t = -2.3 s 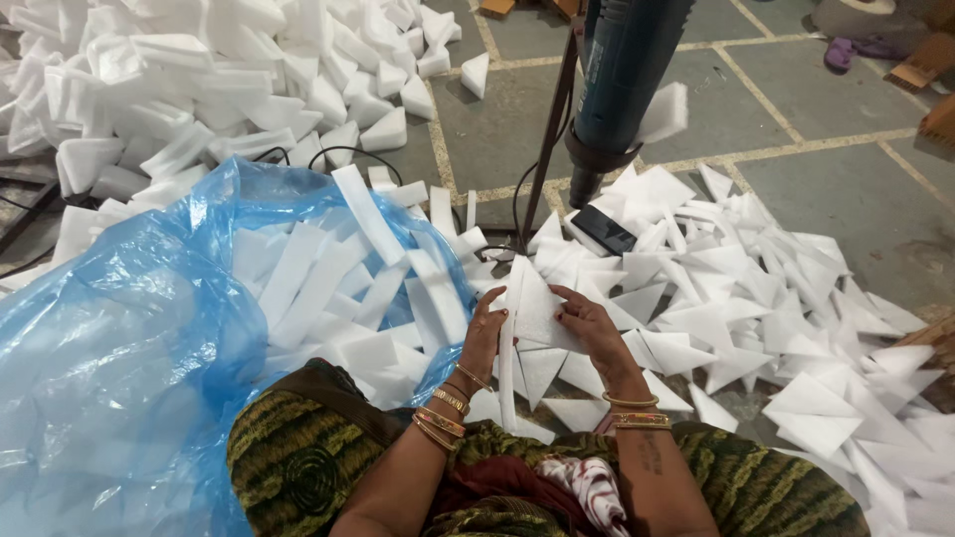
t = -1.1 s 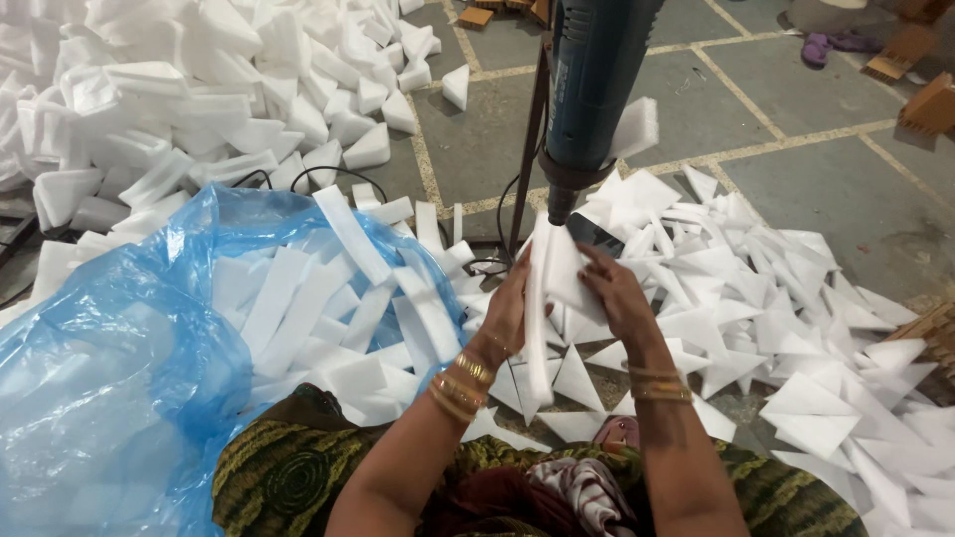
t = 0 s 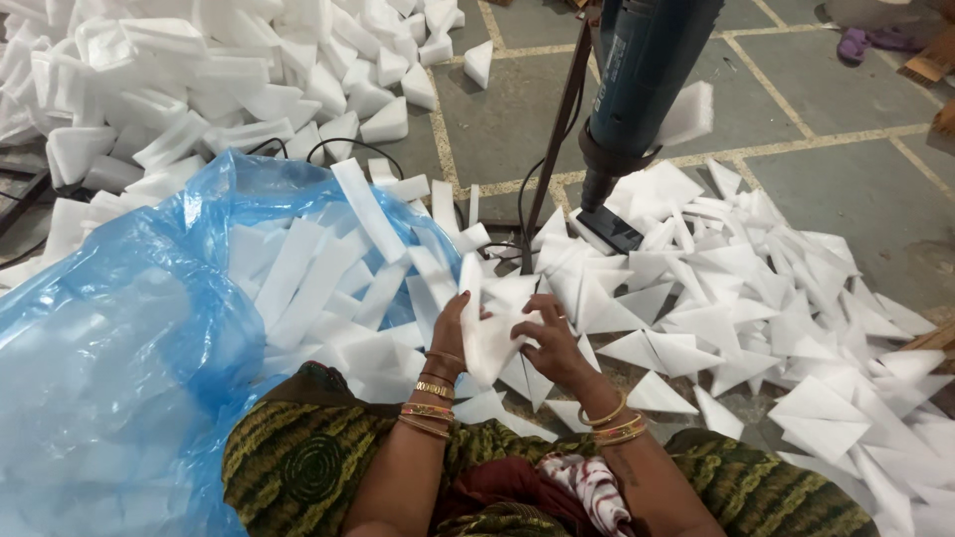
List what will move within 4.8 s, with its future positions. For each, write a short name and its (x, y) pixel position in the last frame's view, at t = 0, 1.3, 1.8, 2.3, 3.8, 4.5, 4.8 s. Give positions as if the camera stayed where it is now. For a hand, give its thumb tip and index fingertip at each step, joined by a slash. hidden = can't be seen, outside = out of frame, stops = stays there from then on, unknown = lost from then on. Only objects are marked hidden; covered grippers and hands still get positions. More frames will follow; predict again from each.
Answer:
white foam strip: (472, 313) (495, 320) (512, 333) (518, 332) (510, 367) (512, 378) (544, 339)
white foam triangle: (504, 321) (522, 350) (540, 365) (546, 366) (541, 391) (536, 371) (522, 306)
white foam triangle: hidden (600, 296) (541, 302) (545, 300) (546, 330) (532, 306) (572, 287)
left hand: (465, 292)/(477, 290) (492, 297)/(494, 289) (512, 311)/(515, 279) (515, 308)/(522, 280) (520, 338)/(518, 301) (516, 341)/(545, 330) (486, 315)/(487, 298)
right hand: (524, 351)/(518, 337) (609, 310)/(620, 279) (564, 316)/(557, 286) (568, 313)/(562, 283) (549, 327)/(545, 287) (582, 300)/(563, 279) (613, 287)/(601, 274)

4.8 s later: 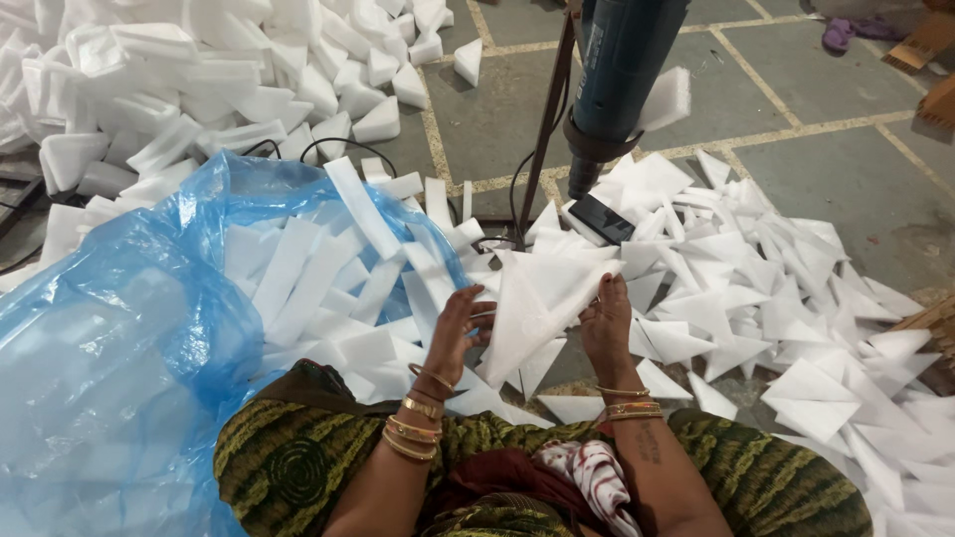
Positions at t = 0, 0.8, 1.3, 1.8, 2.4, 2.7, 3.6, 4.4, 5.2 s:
white foam strip: (540, 331) (549, 358) (564, 339) (568, 248) (535, 356) (532, 361) (526, 362) (499, 316) (522, 323)
white foam triangle: (518, 298) (528, 346) (536, 329) (542, 234) (517, 338) (514, 349) (508, 350) (493, 316) (504, 318)
left hand: (481, 306)/(483, 290) (533, 352)/(528, 300) (540, 326)/(537, 278) (552, 221)/(556, 173) (521, 336)/(531, 293) (521, 344)/(528, 294) (516, 348)/(526, 295) (495, 314)/(484, 253) (500, 320)/(492, 268)
right hand: (608, 278)/(596, 266) (555, 293)/(539, 281) (567, 272)/(551, 263) (590, 180)/(571, 182) (551, 286)/(534, 274) (551, 289)/(533, 275) (544, 293)/(529, 276) (528, 310)/(514, 288) (560, 285)/(547, 269)

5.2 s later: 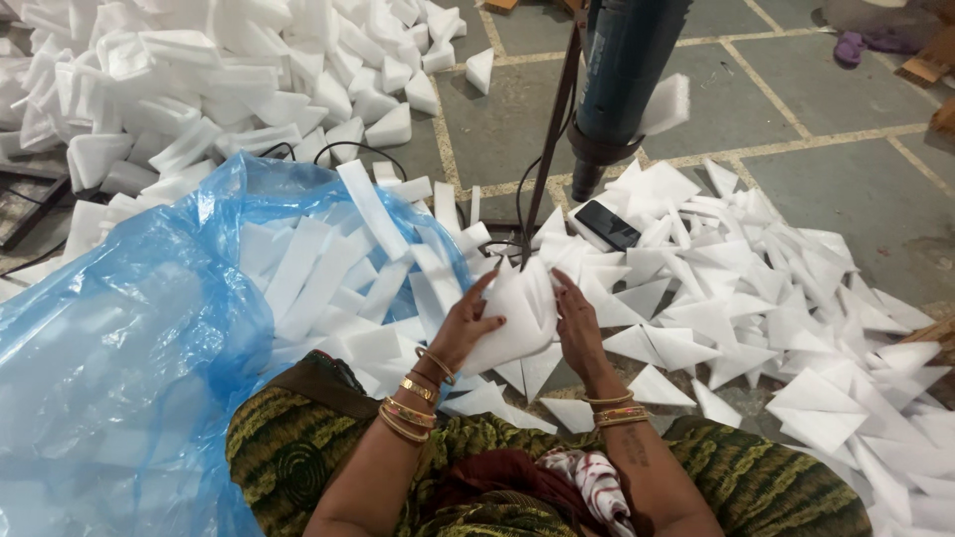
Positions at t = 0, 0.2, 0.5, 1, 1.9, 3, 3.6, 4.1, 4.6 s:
white foam strip: (525, 325) (537, 334) (540, 337) (547, 332) (537, 309) (511, 318) (485, 360) hidden hidden
white foam triangle: (507, 321) (520, 328) (526, 332) (531, 329) (529, 303) (511, 312) (485, 360) hidden hidden
left hand: (503, 322)/(496, 271) (521, 338)/(518, 283) (527, 346)/(524, 291) (535, 338)/(536, 283) (526, 310)/(528, 259) (463, 293)/(462, 283) (444, 294)/(446, 278) (408, 265)/(394, 243) (367, 355)/(374, 347)
right hand: (563, 288)/(551, 273) (558, 293)/(546, 280) (558, 296)/(550, 282) (568, 285)/(553, 277) (552, 258)/(539, 249) (563, 282)/(542, 275) (579, 309)/(572, 308) (536, 360)/(542, 353) (535, 384)/(543, 338)

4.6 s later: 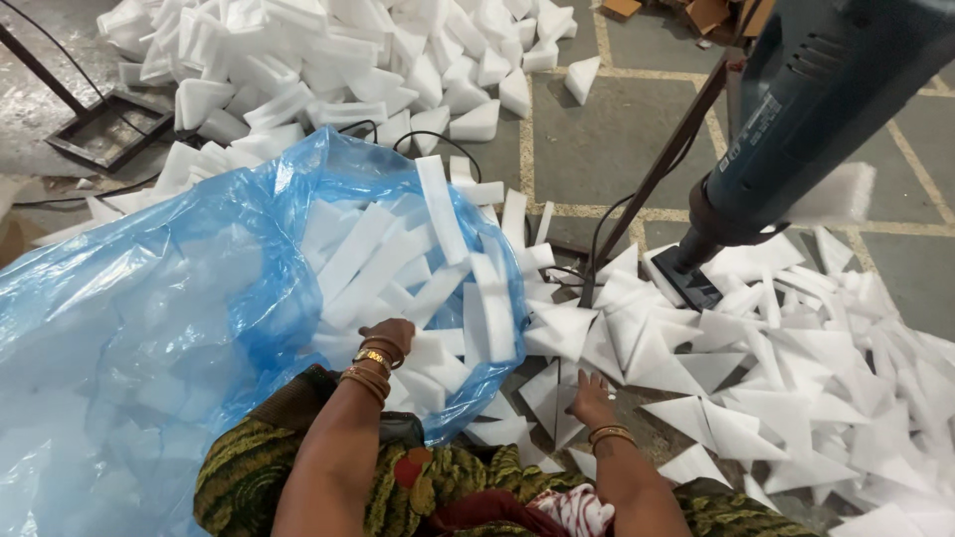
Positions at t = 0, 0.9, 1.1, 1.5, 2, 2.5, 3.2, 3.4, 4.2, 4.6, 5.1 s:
white foam strip: (425, 358) (489, 351) (496, 352) (517, 350) (547, 350) (538, 347) (543, 357) (547, 359) (569, 353) (536, 356) (529, 371)
white foam triangle: (569, 406) (562, 429) (561, 426) (574, 335) (582, 318) (596, 355) (594, 349) (598, 348) (621, 331) (580, 339) (574, 353)
left hand: (401, 342)/(409, 335) (481, 305)/(480, 284) (508, 309)/(496, 284) (523, 299)/(517, 288) (564, 315)/(571, 292) (544, 300)/(552, 292) (561, 311)/(574, 292) (564, 307)/(578, 293) (587, 301)/(596, 280) (551, 314)/(560, 284) (544, 327)/(565, 290)
right hand: (561, 413)/(580, 366) (572, 442)/(561, 391) (565, 418)/(564, 383) (589, 340)/(595, 338) (591, 341)/(587, 326) (609, 348)/(611, 333) (608, 347)/(607, 317) (610, 343)/(610, 314) (632, 329)/(631, 302) (591, 334)/(593, 304) (581, 347)/(584, 300)

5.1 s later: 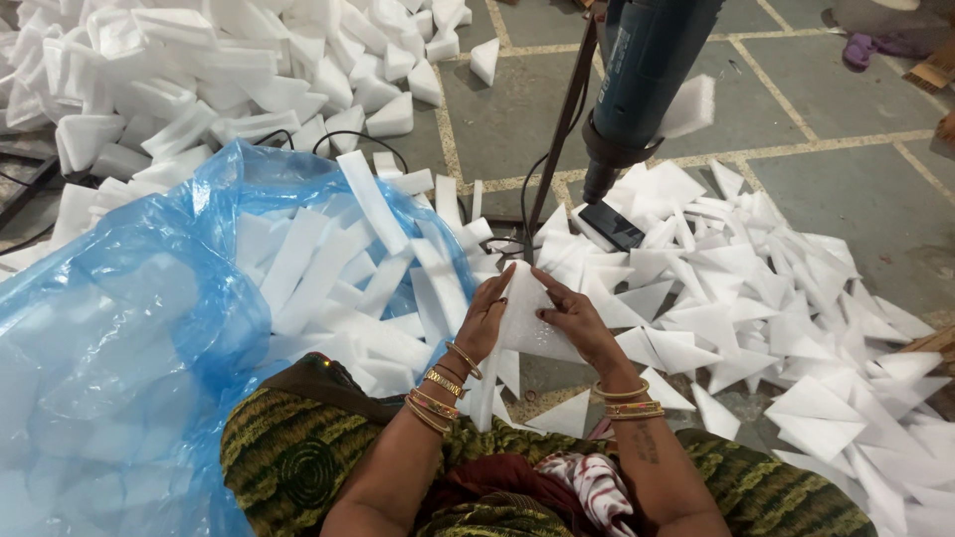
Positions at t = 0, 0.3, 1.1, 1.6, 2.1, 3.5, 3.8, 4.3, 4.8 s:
white foam strip: (494, 351) (490, 315) (472, 284) (467, 278) (511, 323) (526, 368) (521, 370) (495, 366) (537, 327)
white foam triangle: (531, 321) (526, 305) (511, 306) (497, 312) (533, 362) (562, 388) (555, 398) (555, 374) (516, 289)
white foam triangle: (564, 416) (564, 416) (548, 430) (578, 386) (546, 301) (565, 320) (558, 330) (530, 299) (571, 278)
left hand: (500, 306)/(512, 267) (499, 294)/(499, 261) (470, 276)/(470, 260) (468, 273)/(462, 259) (516, 311)/(521, 275) (535, 343)/(532, 291) (528, 354)/(525, 303) (508, 337)/(515, 300) (471, 295)/(484, 285)
right hand: (538, 317)/(531, 273) (540, 311)/(541, 270) (565, 443)/(544, 407) (570, 386)/(568, 377) (555, 291)/(555, 274) (574, 300)/(569, 279) (562, 310)/(553, 282) (610, 279)/(588, 272) (610, 276)/(593, 272)

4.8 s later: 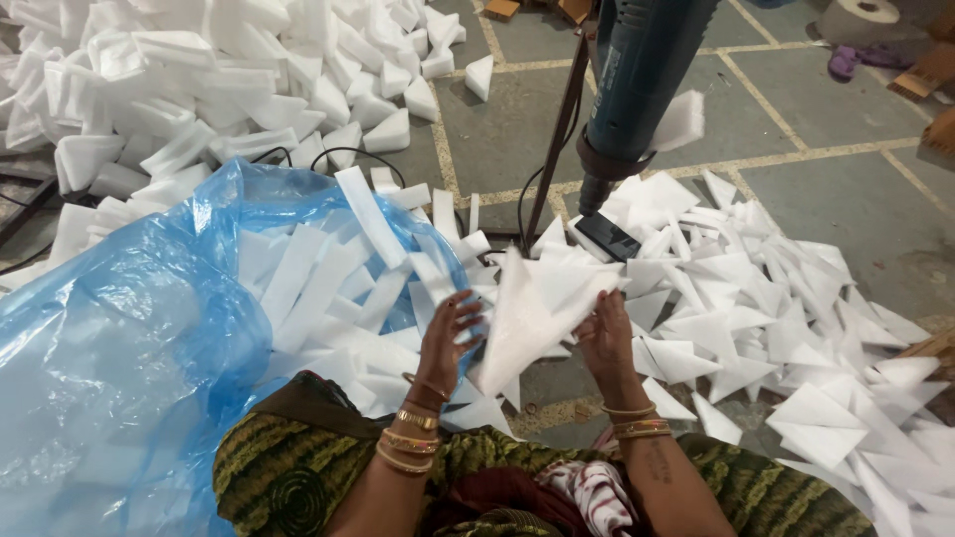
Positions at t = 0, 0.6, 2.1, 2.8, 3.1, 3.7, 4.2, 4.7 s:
white foam strip: (537, 336) (545, 374) (543, 344) (534, 403) (528, 376) (520, 339) (532, 350) (539, 336)
white foam triangle: (516, 298) (524, 367) (529, 333) (521, 397) (514, 373) (517, 342) (518, 350) (526, 333)
left hand: (472, 305)/(484, 295) (525, 352)/(517, 301) (535, 309)/(539, 269) (530, 376)/(539, 328) (516, 356)/(521, 306) (503, 326)/(493, 287) (520, 343)/(512, 305) (530, 324)/(527, 287)
right hand: (608, 284)/(592, 280) (555, 314)/(540, 303) (563, 278)/(543, 270) (550, 300)/(522, 295) (573, 285)/(533, 282) (556, 316)/(542, 304) (555, 310)/(533, 299) (580, 295)/(541, 290)

